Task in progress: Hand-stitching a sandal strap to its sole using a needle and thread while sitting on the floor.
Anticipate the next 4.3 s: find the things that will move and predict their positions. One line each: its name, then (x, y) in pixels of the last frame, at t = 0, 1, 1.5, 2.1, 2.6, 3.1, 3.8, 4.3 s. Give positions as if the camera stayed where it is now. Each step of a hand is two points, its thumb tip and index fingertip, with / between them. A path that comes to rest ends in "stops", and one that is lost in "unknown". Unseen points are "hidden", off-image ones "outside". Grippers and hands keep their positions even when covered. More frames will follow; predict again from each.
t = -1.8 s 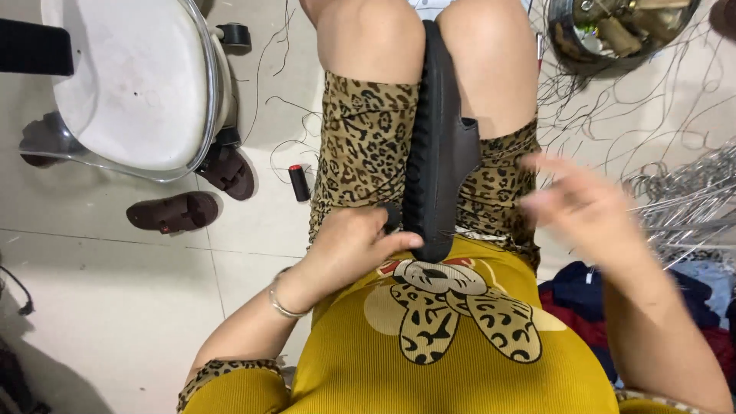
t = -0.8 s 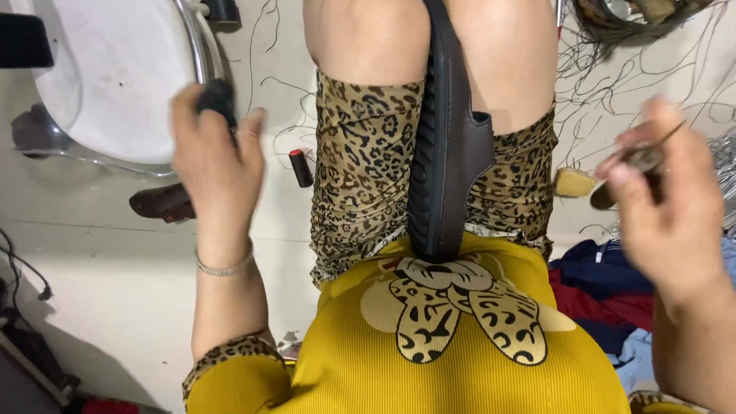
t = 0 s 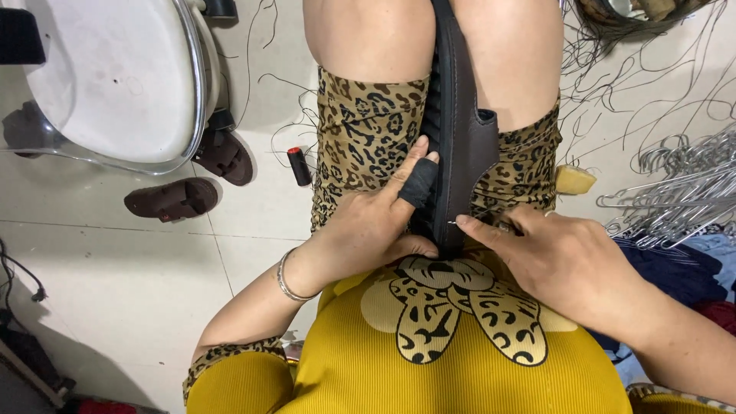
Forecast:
wooden-handled stitching awl: (500, 228) (561, 237) hidden hidden hidden (513, 204) (502, 227) (473, 218)
black stitching thread: hidden (483, 233) (494, 243) (451, 236) (493, 233) (530, 189) (466, 206) (428, 215)
left hand: (432, 251)/(429, 153) (412, 235)/(406, 222) (434, 261)/(414, 277) (362, 216)/(367, 218) (383, 218)/(406, 213) (248, 60)/(283, 80) (427, 252)/(426, 166) (421, 243)/(407, 187)
right hand: (511, 249)/(469, 217) (554, 257)/(530, 210) (504, 231)/(499, 244) (473, 220)/(462, 215) (528, 208)/(534, 173) (498, 200)/(498, 225) (515, 246)/(471, 221) (469, 225)/(469, 203)

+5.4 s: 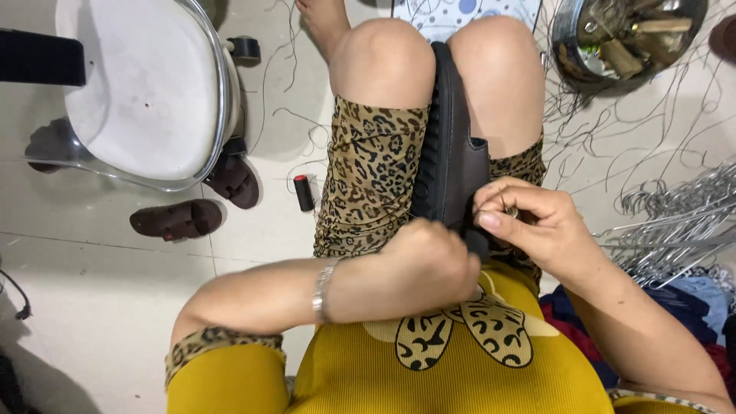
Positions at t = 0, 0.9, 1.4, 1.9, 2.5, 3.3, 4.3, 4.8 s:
wooden-handled stitching awl: (514, 215) hidden hidden hidden (495, 224) (577, 246) (527, 216) (511, 233)
black stitching thread: (478, 221) (480, 234) (481, 244) hidden hidden (426, 217) (482, 214) (476, 216)
left hand: (458, 255)/(443, 266) (392, 280)/(379, 283) (369, 95)/(405, 108) (360, 150)/(328, 90) (437, 246)/(435, 158) (398, 202)/(394, 194) (454, 233)/(450, 245) (447, 251)/(457, 209)
right hand: (485, 220)/(484, 231) (731, 160)/(724, 148) (488, 263)/(483, 267) (536, 218)/(521, 180) (502, 250)/(465, 215) (571, 258)/(576, 240) (486, 225)/(482, 207) (475, 237)/(480, 242)

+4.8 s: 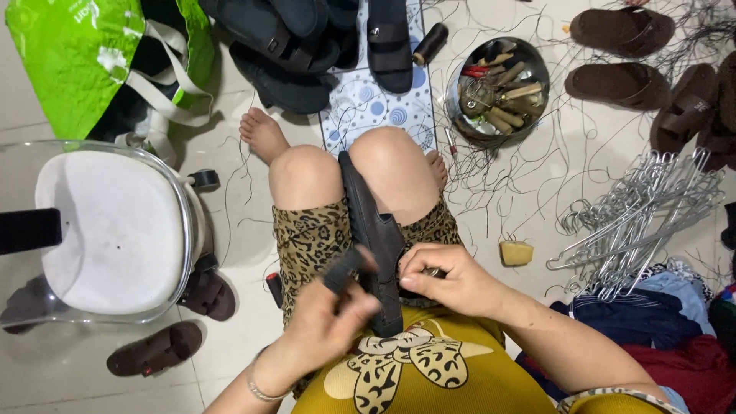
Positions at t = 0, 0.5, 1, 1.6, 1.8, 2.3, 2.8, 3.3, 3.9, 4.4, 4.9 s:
dark brown slide sandal with black sole: (373, 239) (373, 239) (373, 239) (373, 239) (373, 239) (373, 239) (373, 239) (368, 218) (362, 223) stops
wooden-handled stitching awl: (434, 273) (486, 244) (426, 264) (426, 275) (426, 280) (427, 290) (484, 213) (416, 267) (401, 264) (478, 250) (436, 257)
black stitching thread: (407, 267) (403, 270) (399, 273) (352, 272) (364, 275) (390, 282) hidden hidden hidden (365, 272) (402, 257)
left hand: (377, 302)/(375, 265) (328, 284)/(322, 259) (400, 296)/(394, 308) (307, 257)/(320, 234) (341, 300)/(326, 324) (325, 222)/(320, 214) (226, 217)/(216, 213) (369, 305)/(355, 222) (336, 272)/(337, 260) (348, 270)/(341, 275) (400, 286)/(394, 299)
right hand: (406, 284)/(412, 287) (462, 235)/(453, 242) (400, 273)/(398, 277) (401, 257)/(397, 253) (578, 153)/(576, 147) (422, 308)/(418, 302) (471, 212)/(473, 173) (429, 280)/(393, 266) (399, 272)/(390, 249) (480, 257)/(457, 227) (410, 265)/(421, 272)

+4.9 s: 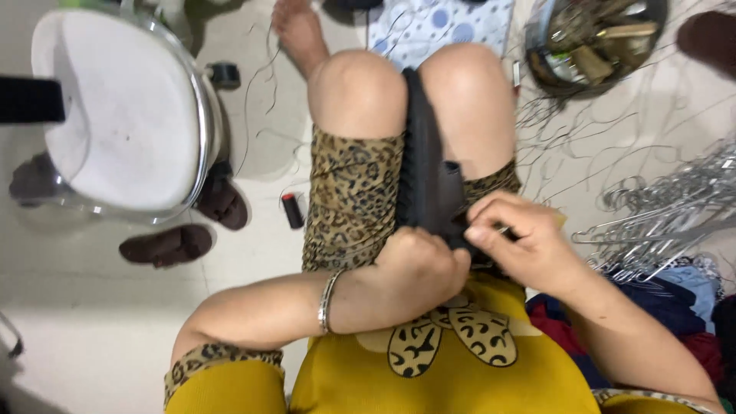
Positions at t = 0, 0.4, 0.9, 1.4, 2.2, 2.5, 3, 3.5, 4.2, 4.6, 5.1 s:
wooden-handled stitching awl: (504, 231) (455, 262) (735, 162) (498, 267) (475, 229) (476, 227) (462, 224) (558, 243) (478, 231) (479, 225) (457, 221)
black stitching thread: (460, 221) (494, 219) (535, 217) (471, 253) hidden hidden hidden (416, 224) (403, 232) (414, 233) (429, 233)
left hand: (449, 252)/(439, 264) (386, 299)/(381, 308) (376, 273)/(370, 283) (272, 120)/(313, 124) (410, 255)/(410, 173) (418, 252)/(416, 175) (369, 266)/(388, 247) (351, 192)/(328, 161) (195, 183)/(179, 182) (415, 249)/(416, 188) (360, 271)/(368, 255)
right hand: (471, 234)/(479, 243) (427, 266)/(406, 254) (708, 146)/(722, 123) (488, 276)/(474, 271) (486, 244)/(453, 227) (499, 249)/(453, 217) (456, 230)/(458, 204) (536, 267)/(512, 216) (493, 247)/(453, 226) (494, 246)/(449, 213) (456, 227)/(454, 205)

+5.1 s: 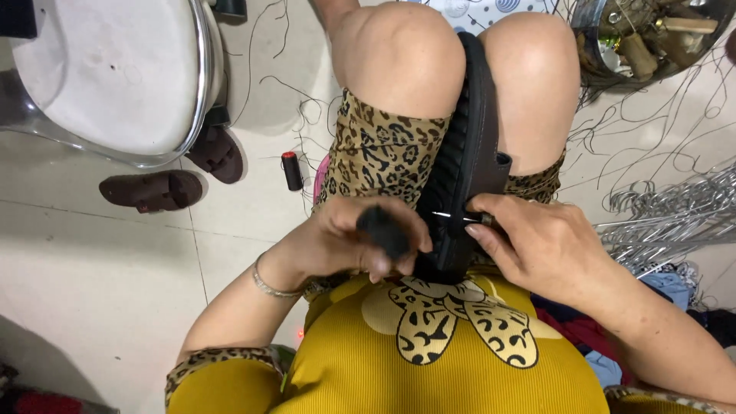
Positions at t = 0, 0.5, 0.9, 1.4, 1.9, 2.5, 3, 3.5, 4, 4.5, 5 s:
wooden-handled stitching awl: (483, 219) (592, 250) (543, 251) (511, 244) (524, 257) (540, 273) (625, 194) (507, 220) (483, 213) (558, 225) (535, 260)
black stitching thread: (451, 229) (471, 232) (470, 233) (470, 234) (563, 188) (525, 239) hidden hidden hidden (481, 217) (487, 249)
left hand: (385, 269)/(397, 254) (409, 214)/(420, 182) (441, 292)/(434, 295) (455, 296)/(407, 298) (408, 223)/(387, 236) (428, 143)/(427, 118) (254, 66)/(244, 78) (433, 247)/(448, 161) (430, 224)/(427, 182) (426, 214)/(432, 206) (448, 264)/(424, 166)
right hand: (481, 225)/(482, 202) (561, 275)/(546, 211) (503, 273)/(503, 232) (476, 247)/(491, 226) (598, 180)/(613, 174) (505, 272)/(494, 264) (604, 184)/(642, 134) (522, 245)/(480, 218) (478, 217)/(481, 190) (572, 235)/(548, 200) (512, 264)/(512, 252)

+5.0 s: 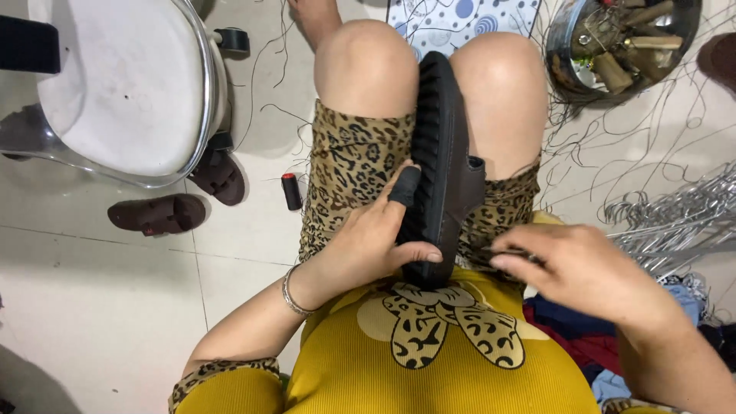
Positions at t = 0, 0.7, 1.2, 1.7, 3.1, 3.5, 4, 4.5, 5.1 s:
dark brown slide sandal with black sole: (444, 170) (441, 200) (434, 205) (445, 210) (451, 188) (445, 189) stops
wooden-handled stitching awl: (523, 255) (493, 258) hidden hidden (496, 255) (478, 244) (576, 292) (525, 231) (481, 262)
black stitching thread: (477, 247) hidden hidden (479, 302) hidden hidden (461, 255) (488, 228) hidden
left hand: (438, 259)/(411, 167) (452, 270)/(406, 170) (427, 295)/(392, 204) (425, 176)/(424, 168) (427, 261)/(427, 166) (384, 287)/(393, 274) (395, 239)/(369, 248) (457, 271)/(446, 274) (430, 279)/(403, 283)
right hand: (501, 260)/(501, 250) (500, 241)/(489, 233) outside (508, 317)/(496, 310) (509, 278)/(470, 230) (471, 250)/(480, 220) (564, 317)/(539, 259) (495, 230)/(493, 236) (456, 267)/(434, 248)

